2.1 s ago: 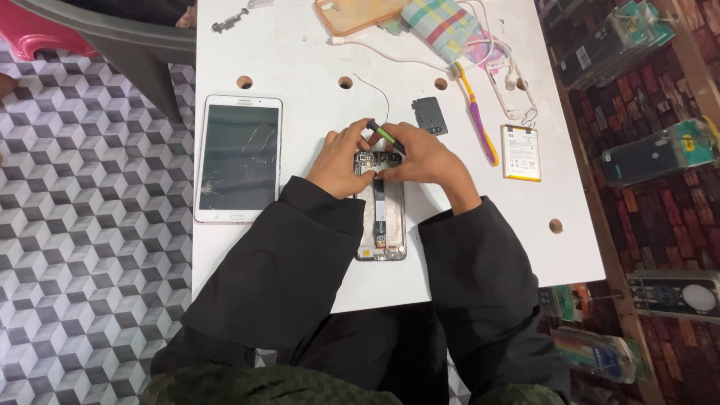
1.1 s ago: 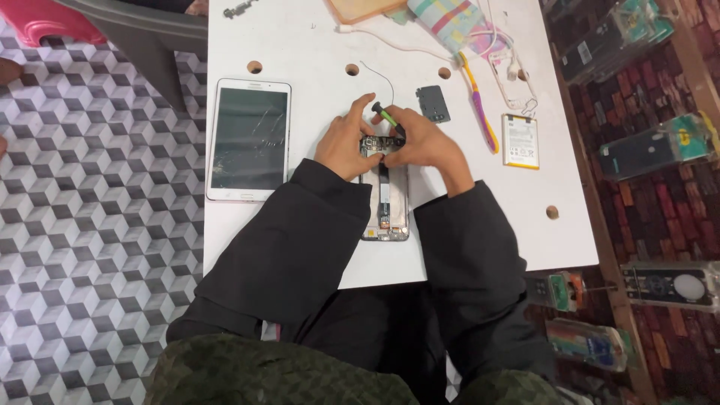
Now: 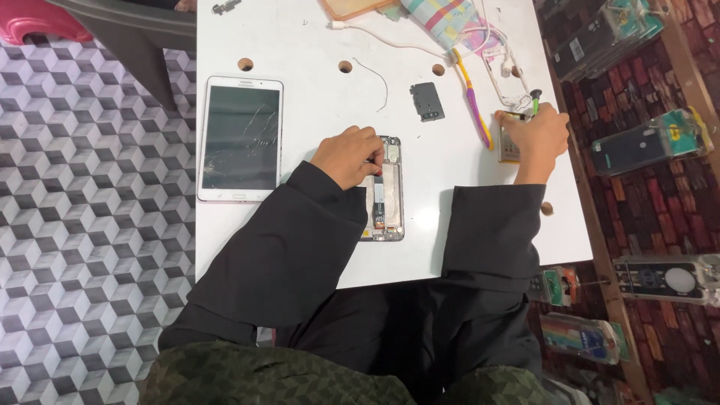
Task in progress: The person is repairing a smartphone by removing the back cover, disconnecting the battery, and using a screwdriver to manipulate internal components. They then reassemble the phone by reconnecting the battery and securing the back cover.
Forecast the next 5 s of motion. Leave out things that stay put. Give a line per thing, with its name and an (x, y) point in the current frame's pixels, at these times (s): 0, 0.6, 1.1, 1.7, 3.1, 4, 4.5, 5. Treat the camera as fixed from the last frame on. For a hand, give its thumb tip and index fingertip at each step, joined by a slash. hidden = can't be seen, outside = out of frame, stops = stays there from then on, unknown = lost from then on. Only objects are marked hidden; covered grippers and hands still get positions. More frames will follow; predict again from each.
green and black screwdriver: (536, 109) (568, 96) (444, 105) (399, 143) (404, 148) (403, 142) stops
white battery with yellow edges: (515, 139) (523, 143) (403, 155) (381, 208) stops
opened smartphone: (380, 189) (378, 193) (378, 193) (378, 193) (376, 201) stops
left hand: (380, 172)/(373, 166) (377, 204)/(374, 200) (370, 228)/(368, 208) (381, 188)/(380, 169) (384, 173)/(379, 165) (378, 166)/(373, 162) stops
right hand: (498, 116)/(537, 115) (526, 111)/(548, 112) (410, 132)/(411, 125) (391, 171)/(391, 160) (396, 193)/(414, 172) (390, 171)/(403, 163) (391, 171)/(402, 165) (388, 164)/(399, 159)

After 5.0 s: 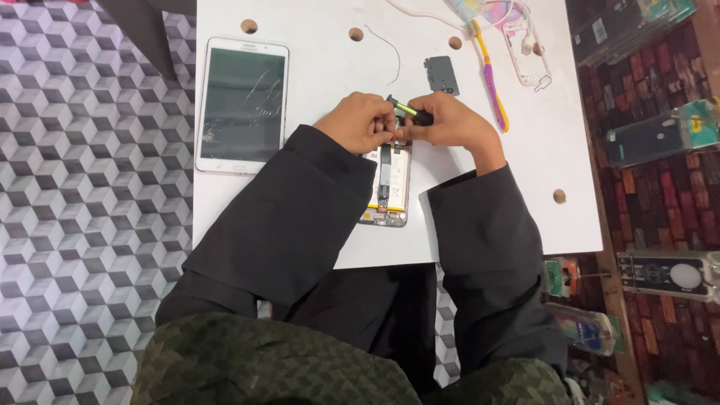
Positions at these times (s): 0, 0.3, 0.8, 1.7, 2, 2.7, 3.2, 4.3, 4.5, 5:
left hand: (389, 137)/(386, 131) (385, 136)/(384, 133) (385, 135)/(384, 130) (384, 137)/(384, 131) (385, 136)/(383, 131) (380, 137)/(380, 132) (381, 136)/(379, 131) (383, 136)/(378, 131) (383, 138)/(378, 130) (386, 141)/(383, 110)

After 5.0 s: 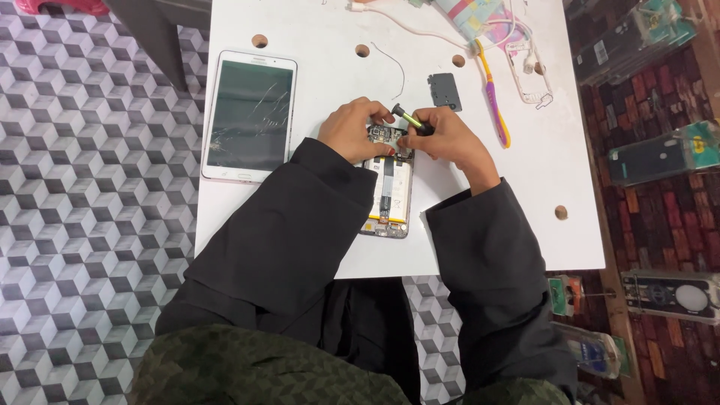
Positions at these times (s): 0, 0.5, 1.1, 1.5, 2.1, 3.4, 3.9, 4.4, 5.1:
green and black screwdriver: (417, 124) (412, 119) (413, 112) (414, 123) (409, 128) (398, 121) (406, 123) (415, 112) (420, 107)
opened smartphone: (387, 182) (398, 187) stops
left hand: (391, 154)/(389, 124) (398, 160)/(387, 138) (405, 154)/(382, 137) (392, 169)/(388, 136) (380, 178)/(392, 131) (379, 178)/(385, 135) (377, 178)/(390, 132) (395, 148)/(391, 135) (397, 162)/(393, 136)
right hand: (406, 140)/(414, 142) (401, 136)/(407, 137) (402, 127)/(405, 130) (402, 149)/(414, 143) (394, 162)/(412, 148) (394, 163)/(411, 142) (383, 163)/(415, 143) (407, 109)/(411, 134) (416, 100)/(407, 118)

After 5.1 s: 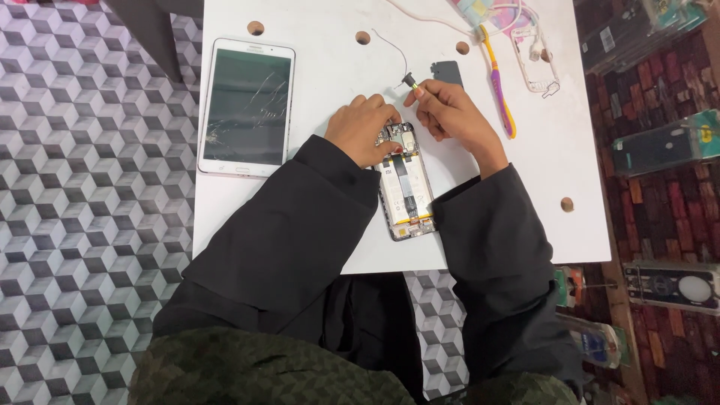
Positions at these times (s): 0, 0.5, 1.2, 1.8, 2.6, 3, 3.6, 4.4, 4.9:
green and black screwdriver: (424, 94) (424, 93) (422, 95) (423, 95) (422, 95) (422, 95) (446, 99) (412, 131) (405, 129)
left hand: (399, 152)/(396, 125) (390, 155)/(389, 131) (398, 154)/(402, 129) (391, 157)/(402, 128) (399, 154)/(399, 132) (399, 156)/(400, 132) (388, 157)/(400, 126) (380, 155)/(395, 116) (379, 155)/(402, 111)
right hand: (419, 87)/(409, 106) (419, 91)/(409, 104) (416, 92)/(409, 103) (416, 92)/(408, 103) (416, 93)/(408, 102) (416, 92)/(407, 101) (443, 104)/(441, 86) (396, 157)/(414, 149) (393, 158)/(411, 148)

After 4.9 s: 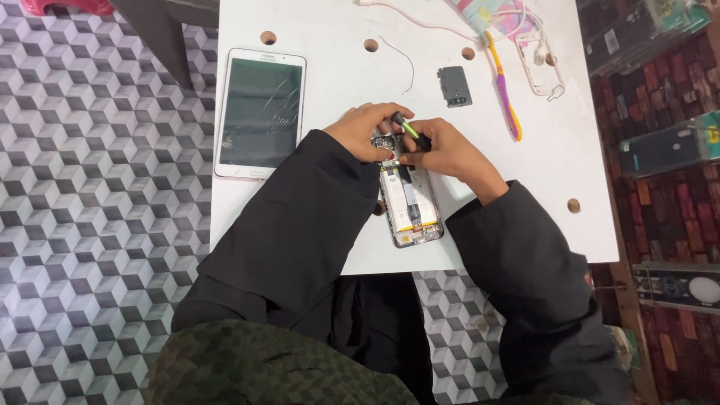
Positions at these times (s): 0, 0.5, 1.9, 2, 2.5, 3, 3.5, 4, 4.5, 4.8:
green and black screwdriver: (414, 134) (420, 134) (404, 117) (400, 117) (416, 90) (465, 89) (470, 89) (440, 79) (426, 100) (427, 100)
opened smartphone: (407, 189) (409, 189) (400, 186) (399, 185) (389, 160) (387, 163) (402, 171) stops
black plastic cover plate: (453, 85) (453, 85) (453, 85) (453, 85) (453, 85) (458, 90) (458, 102) (421, 100) (397, 125) (396, 130)
left hand: (389, 159)/(411, 117) (389, 159)/(406, 119) (386, 148)/(409, 98) (385, 143)/(404, 95) (374, 124)/(387, 84) (377, 138)/(369, 109) (393, 145)/(382, 122) (403, 100)/(396, 81) (382, 118)/(385, 108) (386, 125)/(386, 113)
right hand: (402, 162)/(420, 152) (404, 164)/(424, 153) (389, 157)/(396, 121) (388, 155)/(394, 106) (388, 132)/(409, 97) (449, 96)/(470, 54) (449, 106)/(473, 80) (423, 100)/(435, 81) (415, 115)/(418, 109) (416, 120)/(419, 112)

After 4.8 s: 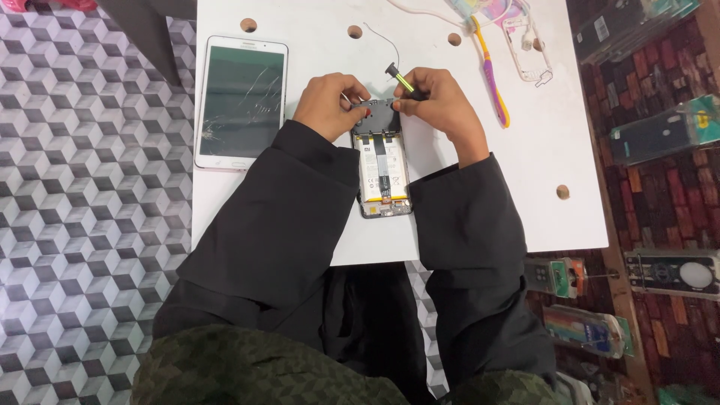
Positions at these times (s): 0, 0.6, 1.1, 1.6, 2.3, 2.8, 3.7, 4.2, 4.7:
green and black screwdriver: (407, 85) (402, 99) (403, 81) (448, 90) (445, 84) (439, 97) (390, 81) (394, 85) (391, 94)
left hand: (366, 112)/(365, 100) (373, 131)/(369, 112) (370, 132)/(383, 109) (374, 131)/(383, 110) (378, 132)/(380, 109) (378, 131)/(378, 109) (376, 100)/(376, 97) (375, 99)/(376, 99) (362, 109)/(363, 106)
right hand: (397, 106)/(399, 98) (391, 129)/(393, 103) (391, 131)/(395, 97) (425, 117)/(437, 103) (433, 96)/(429, 95) (431, 111)/(438, 103) (382, 95)/(381, 96) (383, 96)/(385, 93) (387, 103)/(385, 92)

